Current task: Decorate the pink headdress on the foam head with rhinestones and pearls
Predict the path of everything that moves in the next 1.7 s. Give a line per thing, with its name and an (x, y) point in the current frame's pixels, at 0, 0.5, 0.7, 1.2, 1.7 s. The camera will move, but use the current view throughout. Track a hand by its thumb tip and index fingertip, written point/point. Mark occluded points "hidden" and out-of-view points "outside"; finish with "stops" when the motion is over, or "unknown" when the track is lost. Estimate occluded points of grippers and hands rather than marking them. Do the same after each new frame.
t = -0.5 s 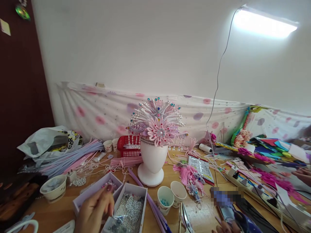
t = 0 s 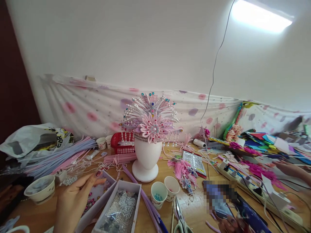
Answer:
blue hot glue gun: (250, 217) (200, 172) (194, 167) (178, 154) (174, 157)
small pink rhinestone: (99, 173) (123, 154) hidden hidden hidden
left hand: (99, 174)/(98, 176) (128, 158)/(124, 171) (133, 160)/(134, 153) (140, 157)/(137, 142) (137, 154)/(136, 138)

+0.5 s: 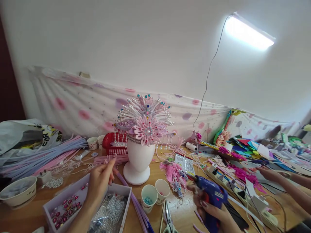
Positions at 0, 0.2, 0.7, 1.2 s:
blue hot glue gun: (189, 176) (184, 170) (170, 157) (166, 160)
left hand: (119, 160)/(114, 173) (124, 162)/(126, 155) (132, 159)/(130, 144) (129, 156)/(129, 139)

